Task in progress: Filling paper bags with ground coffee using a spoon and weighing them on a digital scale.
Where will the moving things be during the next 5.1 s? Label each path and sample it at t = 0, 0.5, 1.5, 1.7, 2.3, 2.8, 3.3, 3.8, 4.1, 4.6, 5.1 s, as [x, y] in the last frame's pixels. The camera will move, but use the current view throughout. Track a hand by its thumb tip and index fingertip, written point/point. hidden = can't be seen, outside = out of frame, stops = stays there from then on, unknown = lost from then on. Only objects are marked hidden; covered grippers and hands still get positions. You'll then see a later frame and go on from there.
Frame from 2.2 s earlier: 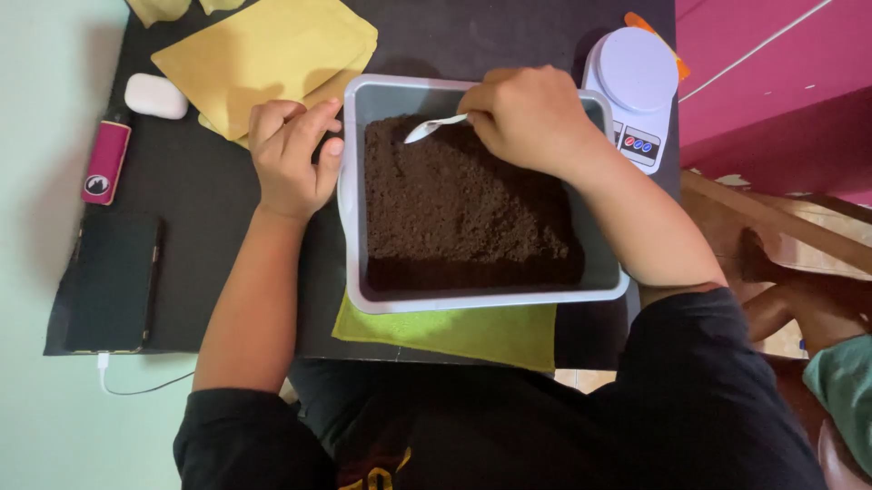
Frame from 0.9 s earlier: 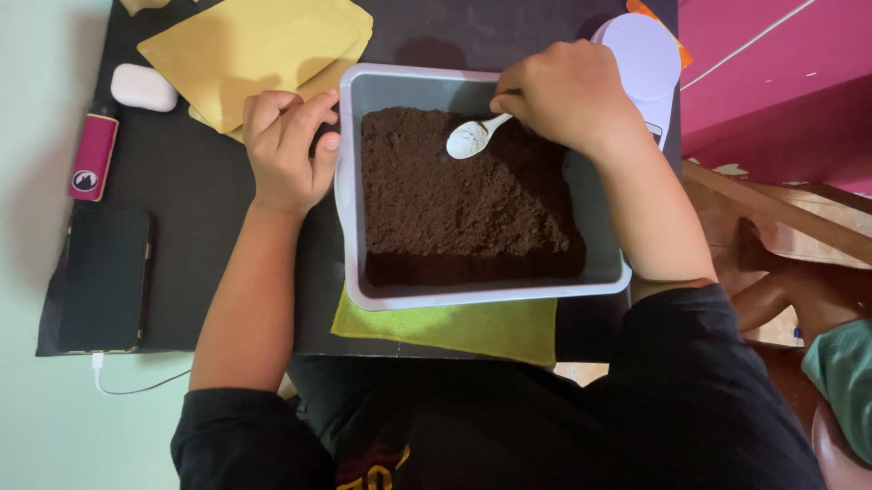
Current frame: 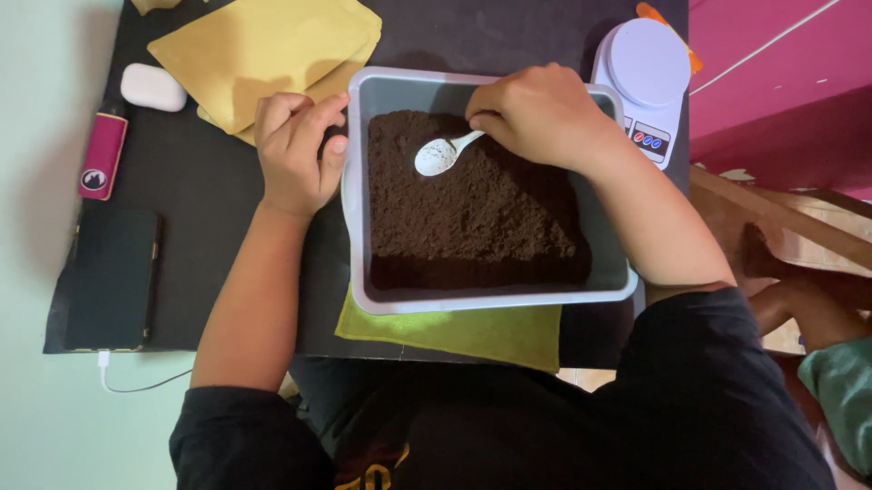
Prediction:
white plastic spoon: [452, 147] [459, 155] [464, 110] [465, 108] [464, 117] [463, 118] [464, 117] [460, 130] stops
left hand: [337, 139]/[345, 99] [338, 141]/[344, 99] [398, 177]/[421, 174] [399, 181]/[416, 182] [415, 166]/[404, 171] [440, 173]/[426, 170] [441, 151]/[445, 155] [451, 137]/[441, 135] [453, 140]/[449, 127] [459, 138]/[450, 133] [463, 137]/[428, 141]
right hand: [483, 114]/[479, 125] [477, 122]/[480, 132] [485, 77]/[498, 81] [487, 76]/[497, 77] [491, 82]/[491, 80] [487, 84]/[489, 78] [486, 85]/[493, 82] [483, 98]/[482, 87] stops

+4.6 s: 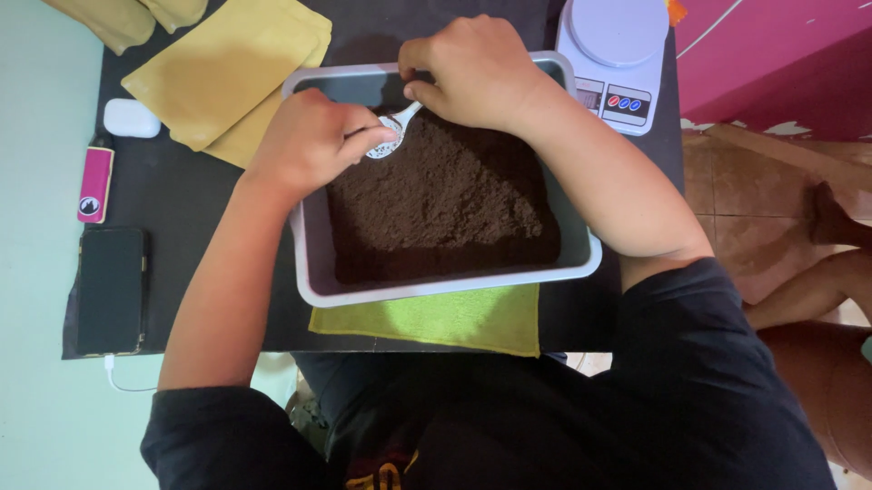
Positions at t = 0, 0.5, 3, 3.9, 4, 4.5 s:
white plastic spoon: [399, 122] [402, 121] [365, 89] [386, 134] [389, 134] [486, 113]
left hand: [385, 129]/[381, 125] [383, 129]/[351, 136] [362, 409]/[364, 422] [243, 254]/[253, 265] [203, 156]/[238, 178] [269, 125]/[276, 105]
right hand: [414, 87]/[413, 75] [417, 84]/[416, 79] [414, 77]/[410, 78] [422, 103]/[424, 113] [430, 104]/[435, 107] [528, 109]/[545, 122]

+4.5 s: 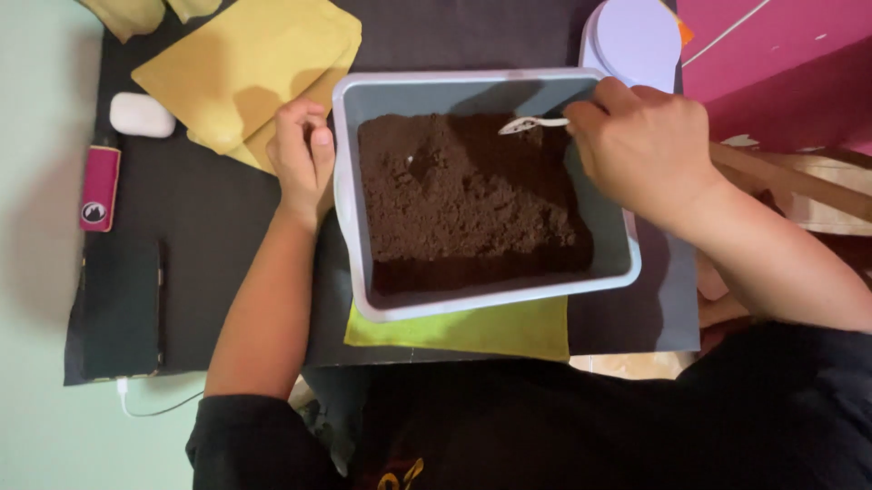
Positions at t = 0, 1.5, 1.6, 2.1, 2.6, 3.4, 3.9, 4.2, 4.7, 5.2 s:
white plastic spoon: [534, 122] [439, 217] [478, 182] [480, 214] [549, 217] [522, 237] [385, 161] [505, 173] [493, 183] [466, 155]
left hand: [318, 126]/[319, 105] [323, 112]/[312, 89] [324, 111]/[311, 89] [323, 111]/[308, 89] [322, 114]/[307, 93] [325, 115]/[320, 90] stops
right hand: [579, 121]/[593, 133] [470, 191]/[481, 203] [511, 156]/[516, 171] [517, 188]/[512, 202] [559, 188]/[575, 195] [516, 217]/[543, 222] [412, 148]/[422, 151] [535, 144]/[530, 154] [531, 165]/[516, 171] [489, 136]/[498, 140]

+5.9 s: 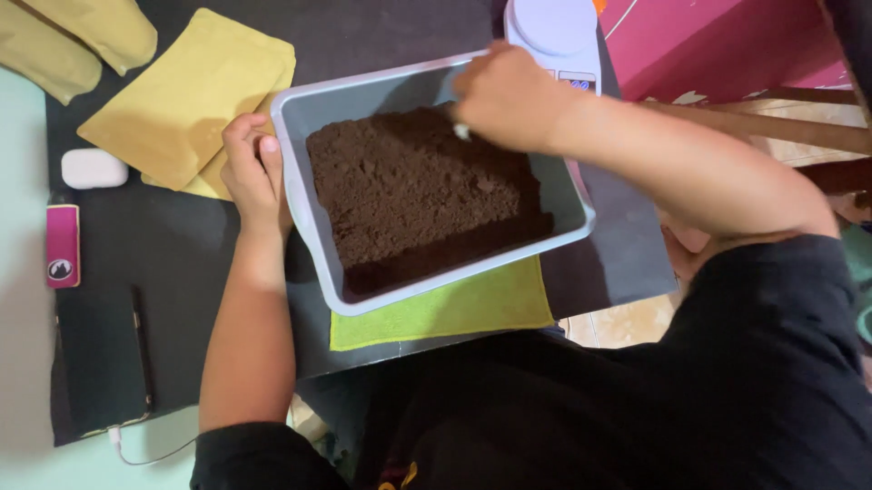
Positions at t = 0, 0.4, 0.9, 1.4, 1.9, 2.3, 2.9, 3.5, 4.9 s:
white plastic spoon: [462, 129] [412, 183] [451, 156] [455, 130] [395, 138] [421, 113] [550, 147] [446, 103] [466, 100]
left hand: [265, 140]/[263, 122] [261, 141]/[257, 120] [264, 140]/[258, 120] [263, 137]/[259, 120] [264, 139]/[265, 122] [265, 141]/[267, 124] [261, 141]/[265, 124] [261, 143]/[258, 130] [294, 190]/[293, 177]
right hand: [480, 116]/[486, 117] [432, 148]/[442, 165] [485, 126]/[479, 134] [474, 104]/[476, 116] [420, 118]/[412, 122] [481, 94]/[479, 101] [608, 144]/[585, 135] [485, 99]/[475, 98] [535, 110]/[534, 65]

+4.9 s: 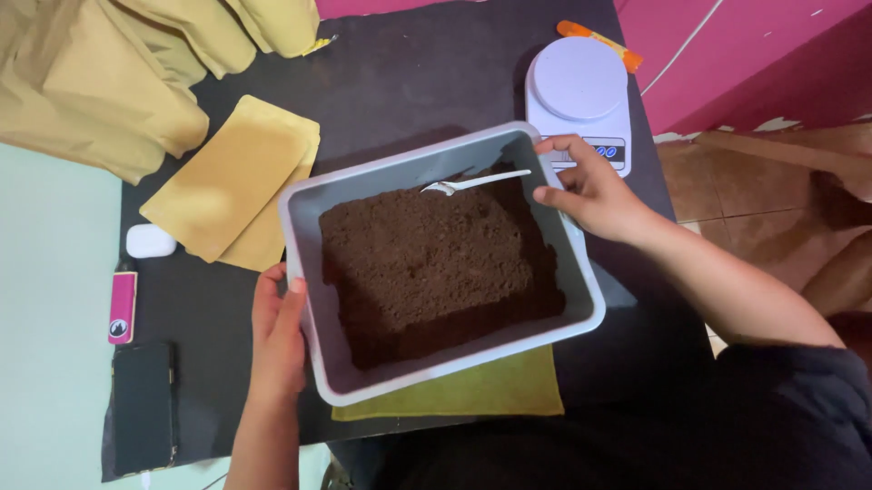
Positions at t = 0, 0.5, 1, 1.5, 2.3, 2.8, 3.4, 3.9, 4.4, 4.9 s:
white plastic spoon: [470, 182] [437, 1] [470, 59] stops
gray plastic tub of ground coffee: [439, 261] [401, 67] [426, 105] [433, 113] stops
kraft paper pouch with foil lining: [230, 178] [230, 178] [230, 178] [230, 178] [234, 180] [230, 126] [478, 158] [454, 159] [410, 163] [391, 175]
left hand: [293, 282]/[296, 266] [231, 37]/[229, 34] [280, 88]/[290, 107] [259, 236]/[204, 159] [263, 228]/[185, 132] [272, 254]/[71, 63] [433, 242]/[409, 81] [413, 243]/[374, 67] [425, 271]/[271, 88] [389, 146]/[328, 174]
right hand: [542, 193]/[541, 148] [524, 8]/[554, 22] [531, 59]/[549, 33] [534, 260]/[518, 240] [513, 293]/[501, 269] [598, 232]/[603, 229] [595, 146]/[568, 125] [577, 144]/[521, 122] [457, 163]/[459, 179] [399, 222]/[407, 246]

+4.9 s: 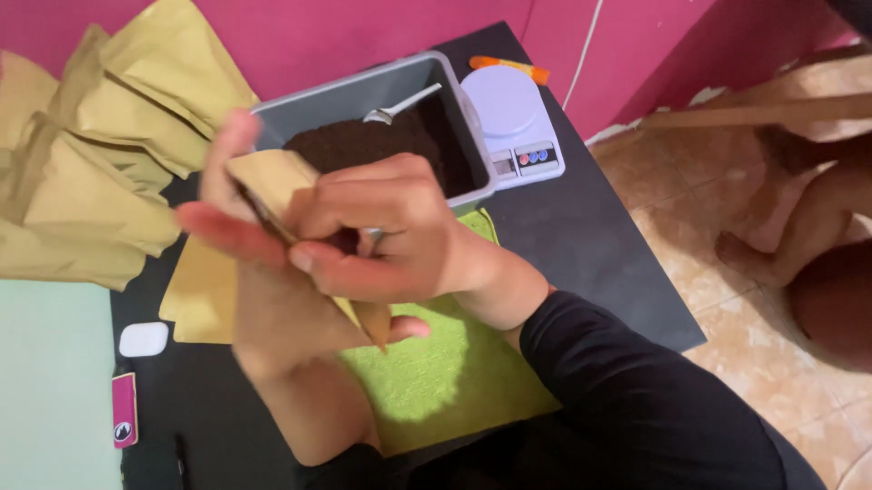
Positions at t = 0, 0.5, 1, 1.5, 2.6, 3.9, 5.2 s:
kraft paper pouch with foil lining: [289, 204] [241, 218] [228, 237] [161, 233] [207, 164] [238, 139] [172, 177]
left hand: [300, 186]/[220, 209] [399, 201]/[177, 210] [402, 250]/[250, 229] [405, 195]/[280, 182] [295, 175]/[280, 210] [241, 177]/[255, 207] [47, 207]/[169, 122]
right hand: [298, 237]/[313, 256] [326, 209]/[335, 190] [328, 202]/[330, 199] [314, 189]/[332, 195] [320, 190]/[324, 182] [333, 129]/[351, 139] [280, 214]/[215, 186]

